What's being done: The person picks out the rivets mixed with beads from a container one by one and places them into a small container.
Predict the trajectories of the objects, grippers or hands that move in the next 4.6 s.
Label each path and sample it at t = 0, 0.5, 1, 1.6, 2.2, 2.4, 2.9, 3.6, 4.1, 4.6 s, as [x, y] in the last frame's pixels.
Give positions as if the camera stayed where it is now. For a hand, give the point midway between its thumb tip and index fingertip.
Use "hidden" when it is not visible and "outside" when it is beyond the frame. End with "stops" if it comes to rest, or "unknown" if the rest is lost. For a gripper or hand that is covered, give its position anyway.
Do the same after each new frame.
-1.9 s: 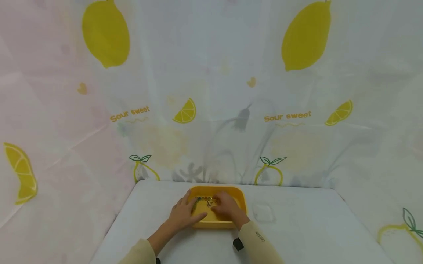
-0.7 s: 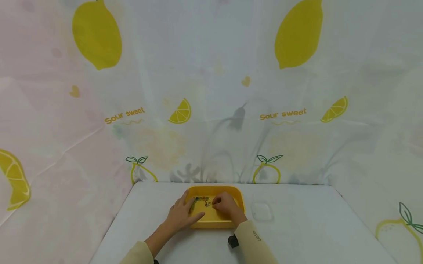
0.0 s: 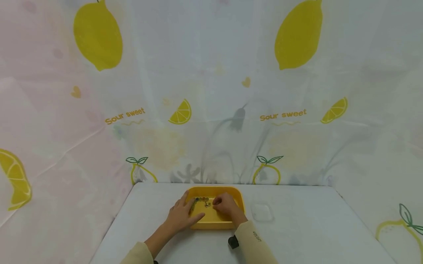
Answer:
small metal rivet: [213, 205] [213, 206] [213, 206] [213, 206] [215, 206] [214, 204] [218, 202] [228, 195] [238, 193] [251, 193]
right hand: [209, 207] [209, 208] [209, 208] [209, 208] [210, 208] [210, 206] [214, 204] [225, 197] [234, 195] [247, 194]

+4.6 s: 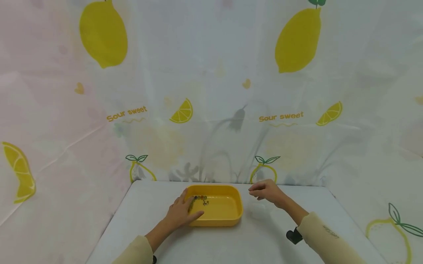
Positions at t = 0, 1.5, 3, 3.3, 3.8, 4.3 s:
small metal rivet: [249, 191] [263, 195] [262, 200] stops
right hand: [246, 193] [261, 196] [260, 200] stops

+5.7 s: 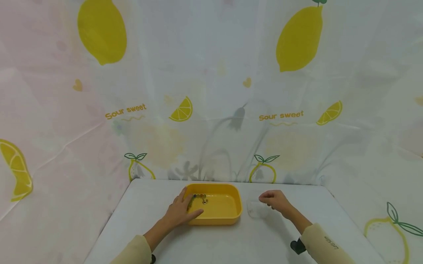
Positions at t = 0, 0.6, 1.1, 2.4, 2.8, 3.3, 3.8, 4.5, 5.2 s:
small metal rivet: [259, 199] [258, 215] stops
right hand: [257, 200] [258, 191] [267, 188] [271, 195] [272, 195] [276, 197] [275, 195] stops

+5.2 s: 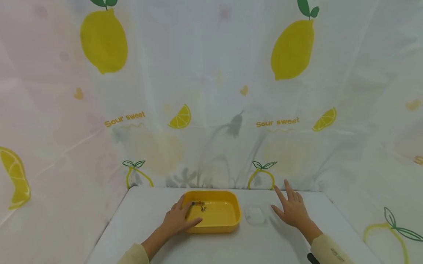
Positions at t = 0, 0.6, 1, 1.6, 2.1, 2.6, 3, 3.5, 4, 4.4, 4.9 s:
right hand: [272, 199] [271, 198] [272, 192] [267, 186] [254, 183] [240, 183] [234, 187] [224, 190] [215, 191] [210, 194] [203, 197]

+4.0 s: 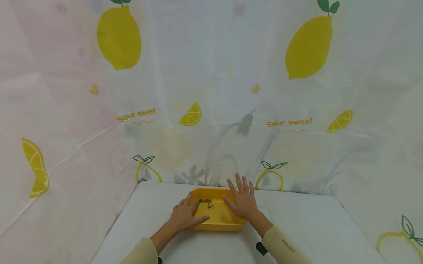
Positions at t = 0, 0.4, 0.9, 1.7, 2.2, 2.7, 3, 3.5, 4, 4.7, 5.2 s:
right hand: [223, 190] [217, 193] [211, 195] [205, 199] [206, 199] [206, 207] [207, 208] [209, 208] stops

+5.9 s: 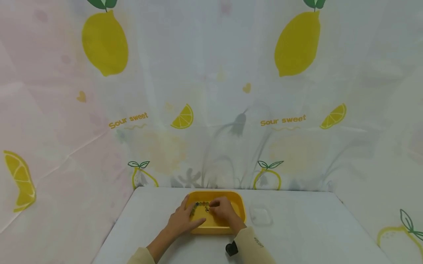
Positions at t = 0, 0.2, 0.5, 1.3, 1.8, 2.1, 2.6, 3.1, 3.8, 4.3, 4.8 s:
small metal rivet: [210, 208] [209, 208] [208, 208] [215, 201] [226, 195] [236, 191] [240, 190] [253, 187] [262, 189] [266, 192] [267, 194]
right hand: [205, 208] [205, 209] [204, 208] [210, 201] [222, 195] [232, 191] [237, 191] [249, 189] [259, 189] [263, 192] [265, 195]

